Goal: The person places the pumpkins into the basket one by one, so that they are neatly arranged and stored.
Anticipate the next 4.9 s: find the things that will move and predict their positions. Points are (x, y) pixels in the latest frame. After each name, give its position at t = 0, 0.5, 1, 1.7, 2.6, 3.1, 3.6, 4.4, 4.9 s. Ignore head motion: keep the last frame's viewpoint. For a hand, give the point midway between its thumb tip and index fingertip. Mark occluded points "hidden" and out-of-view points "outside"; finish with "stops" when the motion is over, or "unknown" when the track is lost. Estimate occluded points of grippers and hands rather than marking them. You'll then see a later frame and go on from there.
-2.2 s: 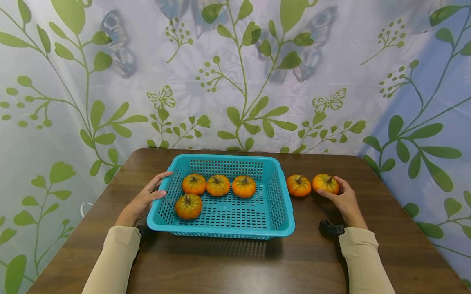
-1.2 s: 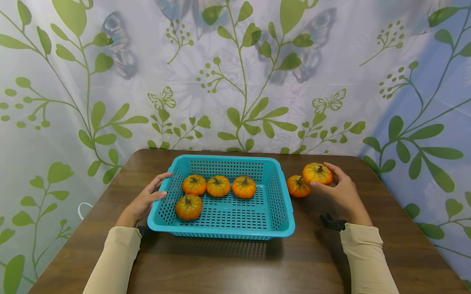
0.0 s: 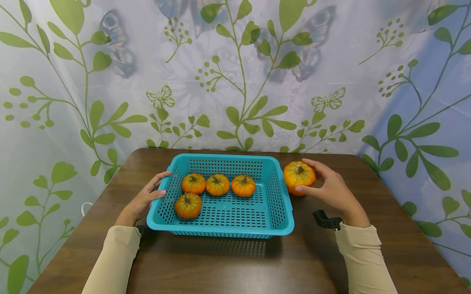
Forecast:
small orange-yellow pumpkin: (300, 176) (291, 179) (278, 181) (260, 187) (239, 194) (234, 197) (228, 200) (219, 207) (215, 207)
right hand: (304, 174) (296, 178) (282, 180) (264, 185) (242, 193) (237, 195) (230, 199) (221, 206) (218, 204)

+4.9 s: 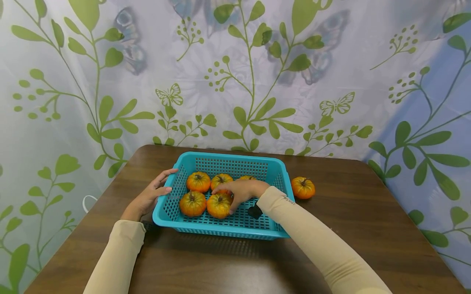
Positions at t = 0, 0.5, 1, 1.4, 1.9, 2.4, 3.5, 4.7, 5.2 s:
right hand: (223, 204) (230, 193) (236, 185) (246, 182) (263, 176) (288, 166) (323, 171) (315, 184) (311, 186)

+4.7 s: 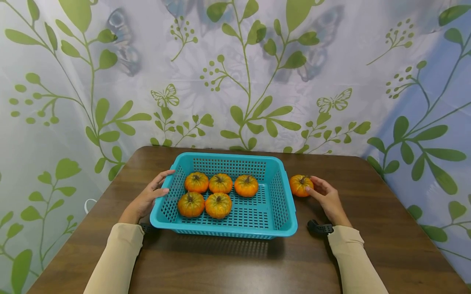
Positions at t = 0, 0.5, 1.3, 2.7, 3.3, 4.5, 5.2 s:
small orange pumpkin: (301, 185) (301, 186) (302, 187) (308, 173) (303, 170) (276, 185) (261, 195)
right hand: (313, 181) (310, 184) (310, 185) (319, 172) (313, 168) (285, 184) (268, 194)

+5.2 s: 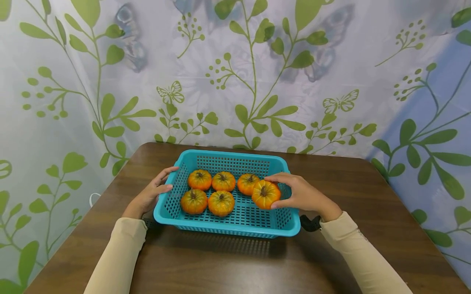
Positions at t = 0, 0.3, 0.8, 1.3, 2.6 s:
small orange pumpkin: (266, 194) (262, 198) (261, 201) (259, 205) (248, 206)
right hand: (271, 194) (267, 196) (264, 201) (263, 204) (260, 203)

